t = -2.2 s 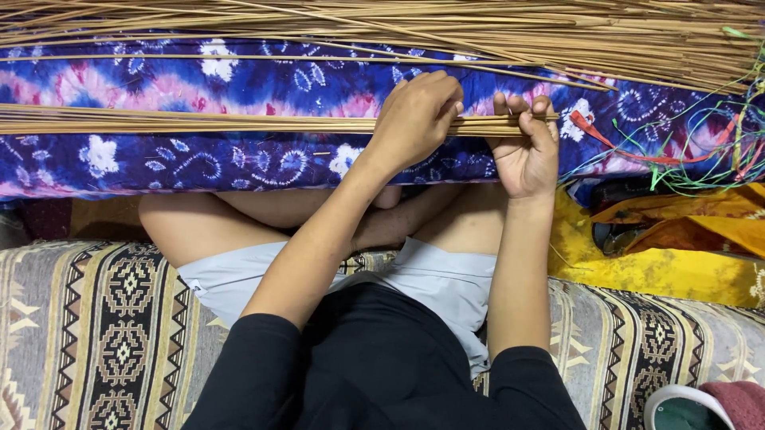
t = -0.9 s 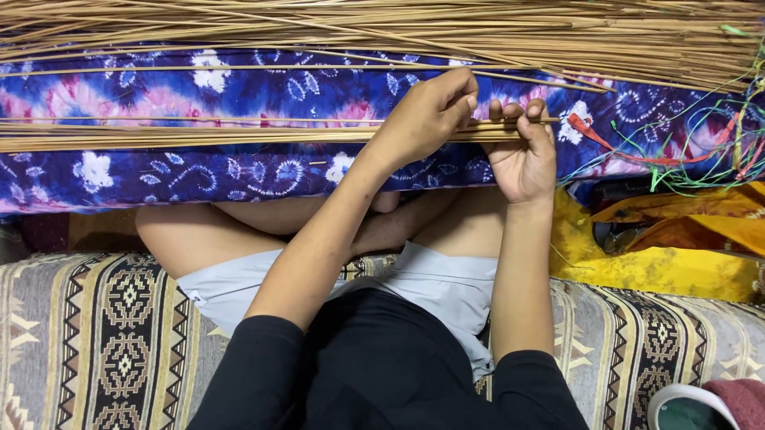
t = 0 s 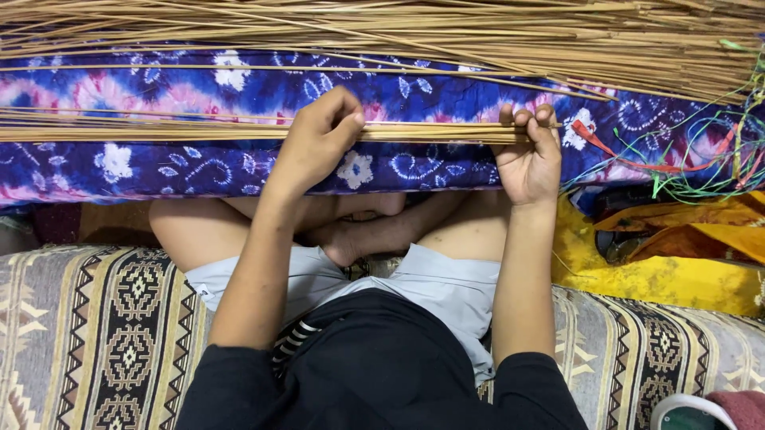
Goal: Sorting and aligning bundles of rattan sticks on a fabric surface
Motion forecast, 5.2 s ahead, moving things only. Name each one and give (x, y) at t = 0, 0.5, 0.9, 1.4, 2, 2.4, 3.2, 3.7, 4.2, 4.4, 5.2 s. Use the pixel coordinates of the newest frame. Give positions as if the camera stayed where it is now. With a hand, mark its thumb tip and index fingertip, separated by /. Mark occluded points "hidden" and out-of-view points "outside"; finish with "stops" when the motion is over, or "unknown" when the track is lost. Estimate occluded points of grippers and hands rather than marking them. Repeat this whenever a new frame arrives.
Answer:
small bundle of rattan sticks: (277, 131) (285, 133) (281, 128) (286, 129) (284, 133) (278, 133) (279, 133) (275, 130) (279, 135) (282, 135) (274, 150)
left hand: (360, 119)/(362, 123) (261, 135)/(268, 144) (340, 163)/(327, 163) (375, 152)/(371, 160) (365, 134)/(370, 148) (346, 129)/(345, 148) (256, 155)/(271, 151) (244, 149)/(221, 107) (229, 114)/(208, 133) (230, 111)/(214, 135) (240, 119)/(230, 147)
right hand: (532, 123)/(541, 118) (537, 120)/(546, 114) (539, 120)/(547, 114) (540, 122)/(548, 114) (538, 123)/(547, 115) (538, 123)/(547, 115) (544, 121)/(550, 115) (548, 120)/(558, 116) (611, 118)/(596, 105) (583, 102)/(545, 89) (545, 105)/(511, 93)

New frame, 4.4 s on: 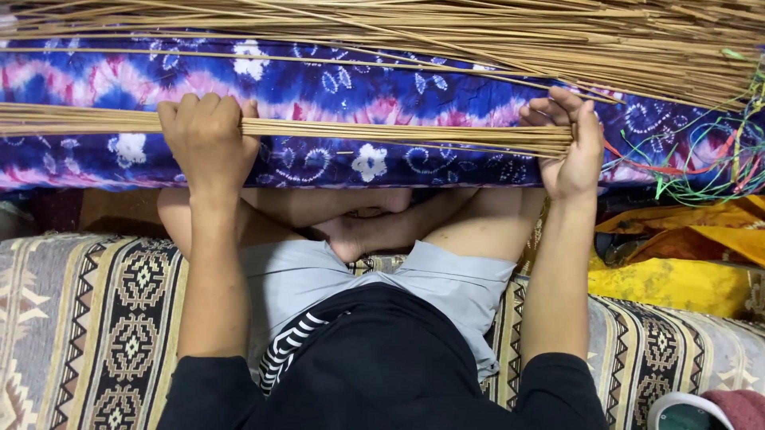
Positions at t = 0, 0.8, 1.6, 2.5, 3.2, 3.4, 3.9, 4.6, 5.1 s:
small bundle of rattan sticks: (299, 128) (293, 141) (285, 151) (291, 156) (295, 153) (316, 154) (305, 130) (313, 125) (313, 125)
left hand: (247, 103)/(230, 126) (260, 110)/(248, 137) (226, 140)/(204, 154) (260, 131)/(247, 156) (268, 124)/(259, 148) (295, 130)/(287, 153) (312, 136)/(290, 128) (315, 130)/(299, 122) (314, 129)/(297, 123)
right hand: (593, 105)/(556, 92) (560, 105)/(525, 94) (533, 152)/(543, 135) (492, 173)/(494, 144) (596, 110)/(546, 87) (564, 111)/(508, 108) (471, 138)/(488, 126) (475, 134)/(486, 125) (477, 134)/(488, 126)

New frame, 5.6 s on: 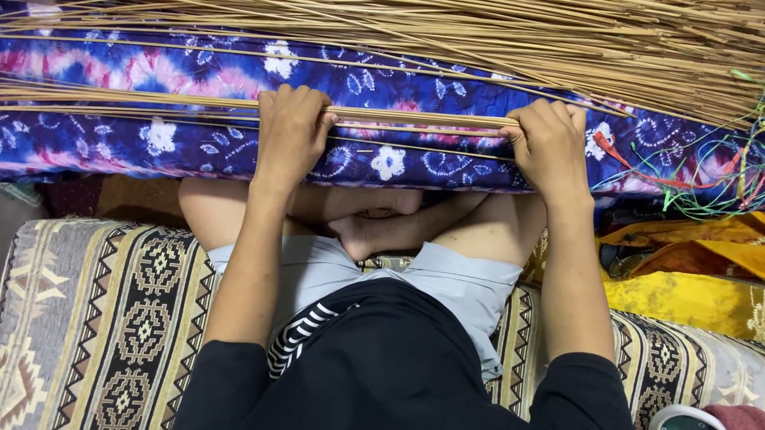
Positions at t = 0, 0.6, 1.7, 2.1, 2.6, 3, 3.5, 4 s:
small bundle of rattan sticks: (339, 115) (339, 116) (338, 119) (291, 112) (308, 115) stops
left hand: (339, 116)/(325, 111) (337, 116)/(323, 112) (338, 120)/(324, 114) (380, 136)/(381, 111) (439, 124)/(432, 133) (406, 125)/(398, 132) (427, 118)/(416, 112) (443, 120)/(435, 130)
right hand: (498, 126)/(511, 123) (495, 124)/(509, 124) (499, 135)/(504, 129) (496, 137)/(501, 134) (492, 140)/(498, 135) (494, 140)/(500, 136) (496, 137)/(508, 134) (497, 137)/(510, 131)

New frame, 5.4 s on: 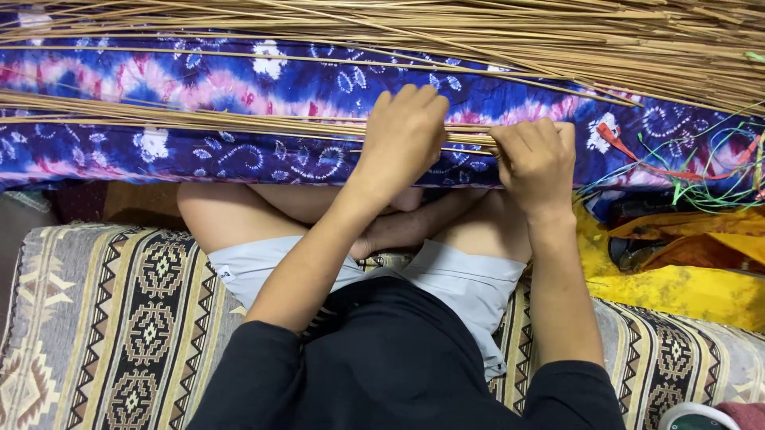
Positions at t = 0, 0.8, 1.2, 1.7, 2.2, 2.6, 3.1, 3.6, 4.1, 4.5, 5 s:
small bundle of rattan sticks: (299, 127) (331, 124) (330, 123) (328, 116) (329, 118) stops
left hand: (438, 125)/(435, 123) (326, 130)/(319, 124) (324, 128)/(317, 121) (320, 119)/(314, 117) (322, 120)/(317, 116) (320, 120)/(314, 122) (323, 120)/(315, 119) stops
right hand: (493, 135)/(493, 133) (499, 122)/(509, 124) (496, 127)/(505, 125) (514, 120)/(515, 117) (511, 118)/(514, 117) (504, 127)/(509, 120) (499, 129)/(502, 122) (493, 132)/(501, 126) (501, 131)/(503, 129) (498, 128)/(502, 130) (502, 133)/(500, 132)

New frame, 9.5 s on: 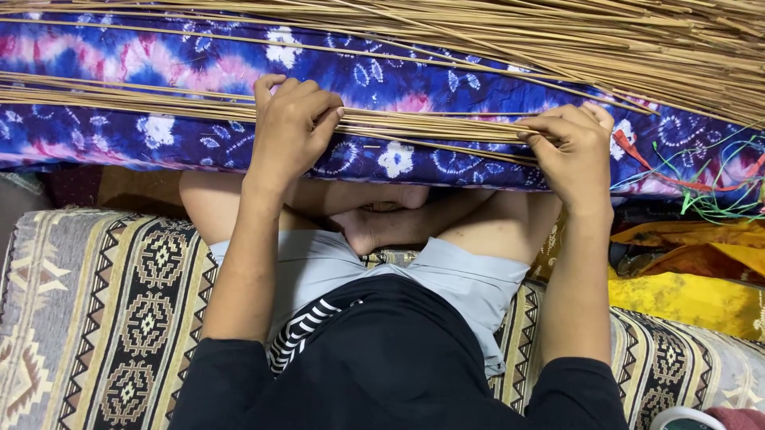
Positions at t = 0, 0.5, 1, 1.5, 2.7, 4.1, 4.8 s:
small bundle of rattan sticks: (347, 123) (345, 123) (342, 123) (344, 123) (304, 119) (331, 118) (318, 116)
left hand: (340, 108)/(340, 115) (341, 110)/(339, 115) (337, 112)/(335, 114) (339, 120)/(335, 100) (382, 119)/(379, 123) (348, 140)/(324, 142) (289, 123)/(285, 138)
right hand: (522, 130)/(520, 128) (512, 137)/(515, 135) (514, 131)/(515, 128) (501, 140)/(506, 110) (484, 151)/(497, 119) (496, 138)/(493, 129) (497, 137)/(493, 130)

